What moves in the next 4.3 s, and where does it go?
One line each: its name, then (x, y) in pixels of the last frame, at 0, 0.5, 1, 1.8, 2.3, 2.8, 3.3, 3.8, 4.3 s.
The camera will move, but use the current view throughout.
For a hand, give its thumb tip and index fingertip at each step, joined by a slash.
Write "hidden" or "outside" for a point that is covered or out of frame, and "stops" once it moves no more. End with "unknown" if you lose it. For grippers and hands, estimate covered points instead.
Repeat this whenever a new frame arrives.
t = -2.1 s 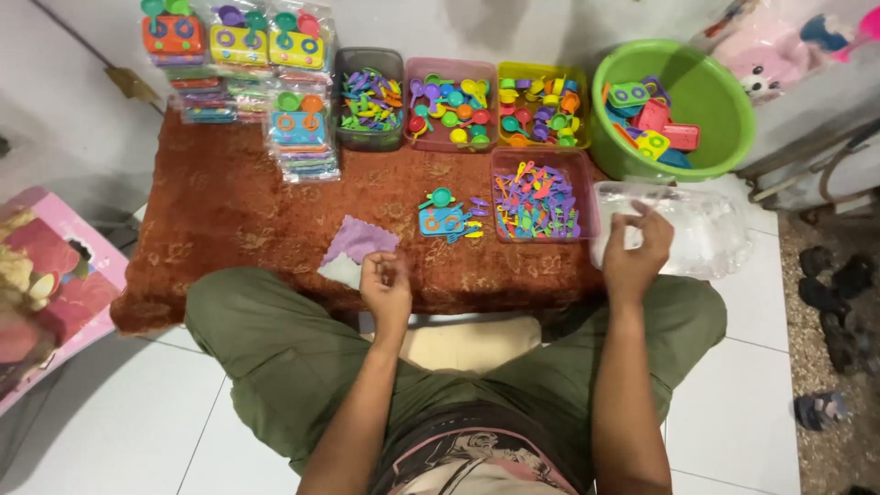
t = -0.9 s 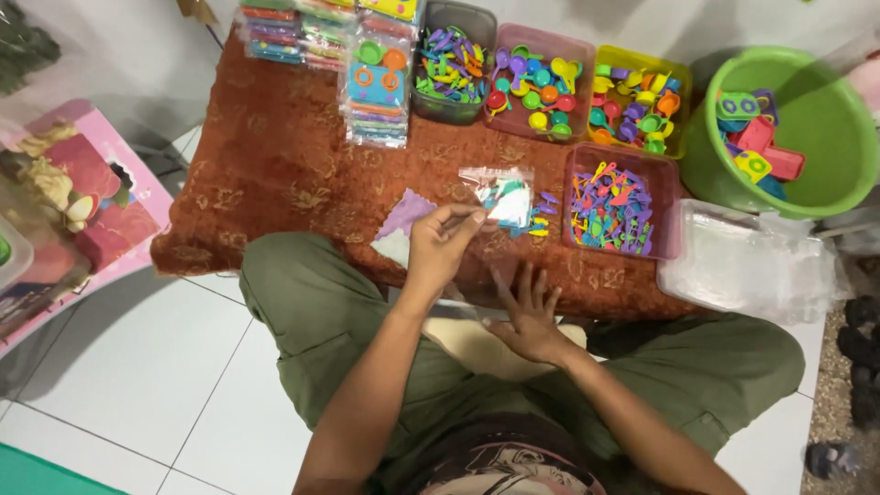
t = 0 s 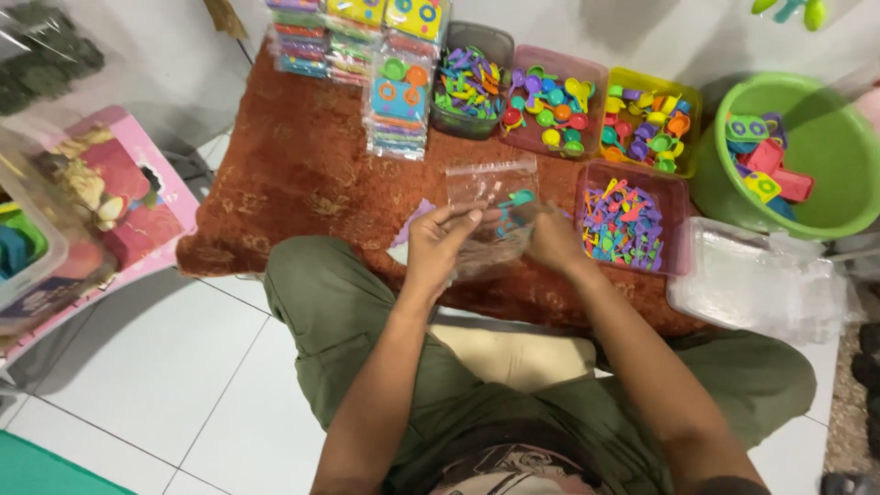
clear plastic bag: (491, 217) (486, 215) (483, 210) (476, 198) (522, 263) (529, 306) (530, 280) (525, 286) (531, 291)
blue toy stove: (509, 224) (509, 224) (509, 222) (546, 206) (553, 254) (580, 308) (618, 249) (583, 249) (584, 236)
left hand: (486, 213)/(487, 198) (484, 210)/(484, 197) (489, 209)/(484, 198) (472, 212)/(468, 195) (538, 269)/(542, 230) (539, 277)/(540, 264) (549, 282)/(546, 271) (539, 279)/(538, 268) (548, 283)/(543, 274)
right hand: (513, 235)/(512, 215) (512, 247)/(512, 215) (516, 248)/(510, 213) (540, 196)/(540, 187) (539, 240)/(534, 229) (572, 291)/(565, 288) (631, 254)/(652, 220) (603, 247)/(619, 222) (598, 247)/(619, 256)

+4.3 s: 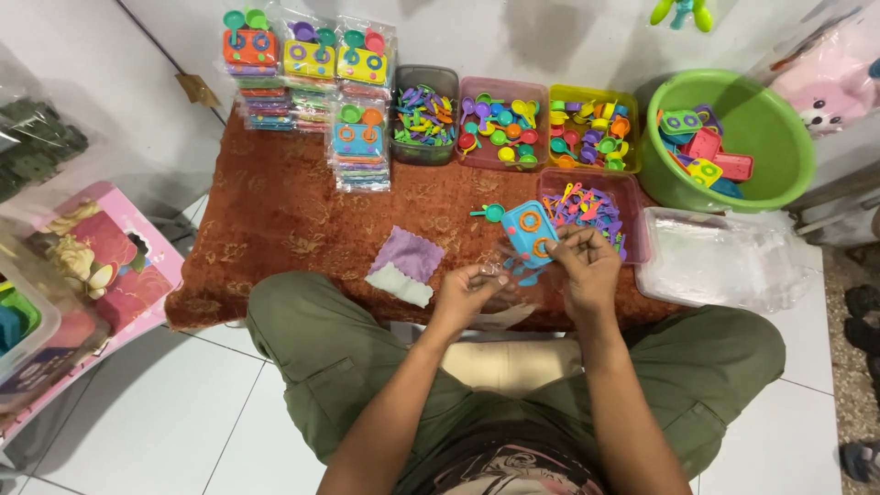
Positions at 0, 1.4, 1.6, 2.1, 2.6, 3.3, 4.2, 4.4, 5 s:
clear plastic bag: (498, 292) (497, 301) (502, 298) (503, 301) (507, 302) (510, 291) (504, 280) (513, 262) (535, 250)
blue toy stove: (531, 234) (524, 263) (524, 260) (527, 267) (529, 272) (513, 284) (500, 268) (510, 254) (538, 250)
left hand: (511, 282)/(507, 274) (503, 278)/(505, 272) (501, 279)/(505, 273) (503, 278)/(506, 273) (508, 276)/(510, 269) (495, 269)/(500, 256) (510, 294)/(490, 230) (504, 293)/(504, 264) (505, 294)/(502, 278)
right hand: (547, 243)/(567, 247) (545, 261)/(543, 253) (520, 281)/(539, 258) (537, 263)/(542, 254) (529, 269)/(535, 257) (513, 281)/(523, 248) (512, 266)/(518, 267) (526, 255)/(532, 251) (559, 237)/(568, 238)

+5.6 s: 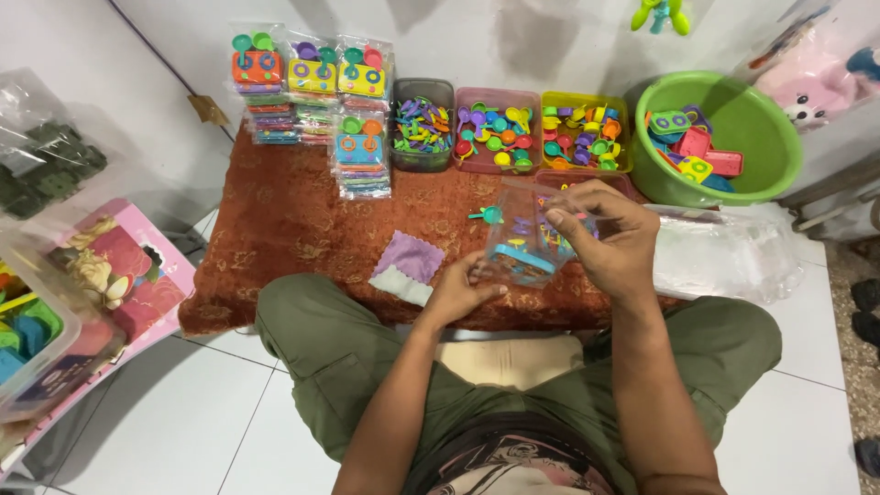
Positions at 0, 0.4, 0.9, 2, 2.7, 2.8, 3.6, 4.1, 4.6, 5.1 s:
clear plastic bag: (527, 237) (513, 247) (511, 248) (430, 224) (453, 243) (463, 249) (480, 259) (499, 266) stops
blue toy stove: (523, 263) (512, 263) (514, 271) (450, 262) (468, 295) (470, 298) (475, 311) (484, 312) stops
yellow toy utensils: (513, 240) (513, 240) (513, 240) (513, 240) (501, 226) (503, 222) (514, 198) (512, 219) (510, 227) (512, 229)
left hand: (504, 296)/(497, 259) (496, 276)/(490, 248) (497, 273)/(493, 265) (429, 237)/(436, 217) (449, 243)/(467, 232) (458, 246)/(474, 237) (484, 262)/(498, 251) (495, 274)/(512, 262) (494, 272)/(503, 243) (495, 274)/(504, 243)
right hand: (545, 214)/(555, 219) (527, 232)/(531, 233) (525, 231)/(531, 234) (507, 214)/(506, 213) (509, 231)/(511, 227) (515, 223)/(514, 212) (522, 212)/(523, 190) (526, 226)/(521, 211) (523, 234)/(521, 224) (516, 241)/(514, 199)

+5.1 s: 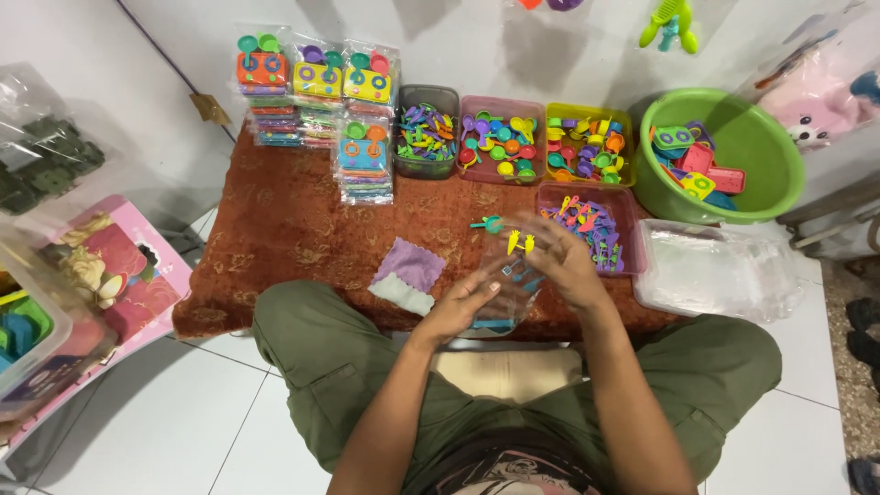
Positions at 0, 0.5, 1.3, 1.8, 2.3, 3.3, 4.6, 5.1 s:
clear plastic bag: (509, 279) (517, 272) (490, 247) (496, 240) (511, 234) (510, 244) (446, 237) (443, 237)
blue toy stove: (491, 325) (502, 301) (501, 305) (501, 303) (509, 290) (505, 288) (457, 290) (456, 292)
yellow toy utensils: (521, 243) (520, 295) (513, 281) (514, 286) (514, 286) (507, 290) (464, 289) (466, 291)
purple toy utensils: hidden hidden (526, 240) (526, 240) (526, 240) (526, 240) (518, 235) (523, 219)
left hand: (502, 286)/(511, 256) (507, 319)/(515, 285) (492, 299)/(504, 282) (497, 300)/(507, 286) (492, 302)/(498, 290) (492, 296)/(505, 279) (445, 249)/(461, 234) (436, 244)/(456, 235)
right hand: (525, 256)/(523, 212) (537, 225)/(529, 220) (524, 280)/(523, 283) (524, 276)/(522, 283) (526, 273)/(529, 279) (517, 282)/(517, 285) (527, 235)/(526, 230) (512, 237)/(512, 234)

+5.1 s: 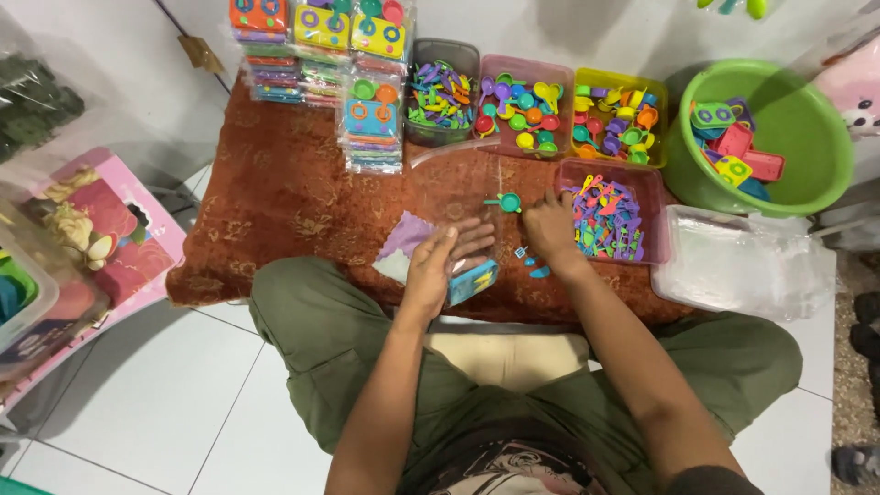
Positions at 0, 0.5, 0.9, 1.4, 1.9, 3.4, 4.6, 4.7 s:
clear plastic bag: (461, 220) (495, 229) (517, 247) (517, 260) (533, 279) (533, 257) stops
blue toy stove: (472, 282) (482, 294) (491, 303) (497, 317) (520, 347) (526, 318) stops
yellow toy utensils: (483, 281) (492, 292) (495, 307) (506, 319) (533, 352) (540, 321) stops
purple toy utensils: (549, 203) (563, 180) (526, 198) (514, 244) (532, 275) (527, 296) (520, 310) (519, 311)
left hand: (453, 228)/(475, 218) (487, 243)/(500, 234) (513, 263)/(526, 253) (511, 280)/(519, 251) (519, 292)/(529, 273) (499, 313)/(515, 289) (497, 308)/(511, 274) (494, 310)/(511, 275)
right hand: (530, 219)/(530, 215) (581, 190)/(595, 172) (543, 201)/(546, 185) (541, 220)/(538, 204) (541, 269)/(540, 254) (536, 290)/(541, 266) (528, 303)/(529, 274) (526, 309)/(529, 277)

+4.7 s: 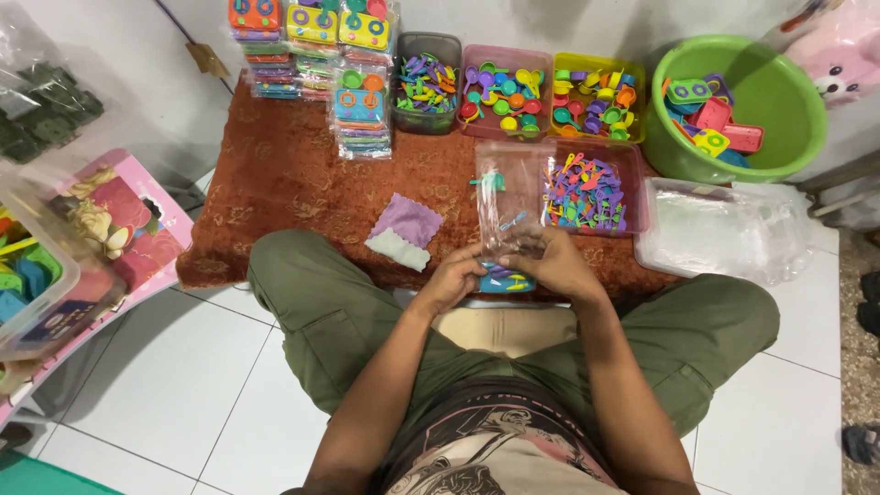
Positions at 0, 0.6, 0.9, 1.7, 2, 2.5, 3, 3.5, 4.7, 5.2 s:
clear plastic bag: (512, 217) (505, 217) (507, 210) (503, 198) (492, 193) (452, 214) (433, 196) (451, 213) (523, 150) (529, 177)
blue toy stove: (506, 279) (506, 272) (505, 271) (497, 264) (500, 261) (473, 277) (448, 242) (467, 256) (508, 190) (516, 216)
yellow toy utensils: (518, 283) (518, 276) (517, 275) (506, 274) (497, 276) (483, 278) hidden hidden hidden hidden
purple toy utensils: (499, 274) (498, 277) (498, 274) (486, 268) (488, 267) (466, 281) hidden hidden hidden hidden
blue toy utensils: (514, 224) (514, 224) (514, 224) (514, 224) (514, 224) (514, 224) (511, 208) (502, 221) (633, 60) (599, 86)
left hand: (478, 276)/(494, 244) (504, 265)/(506, 244) (504, 262)/(506, 240) (486, 245)/(496, 233) (491, 256)/(499, 229) (456, 229)/(464, 203) (431, 206)/(454, 191) (440, 212)/(463, 199) (518, 117)/(539, 113) (540, 172)/(556, 167)
right hand: (502, 267)/(505, 238) (516, 229)/(508, 223) (516, 224)/(510, 215) (505, 270)/(505, 224) (500, 265)/(507, 226) (489, 271)/(489, 260) (506, 249)/(516, 231) (501, 242)/(503, 220) (625, 122)/(622, 111) (574, 149)/(579, 143)

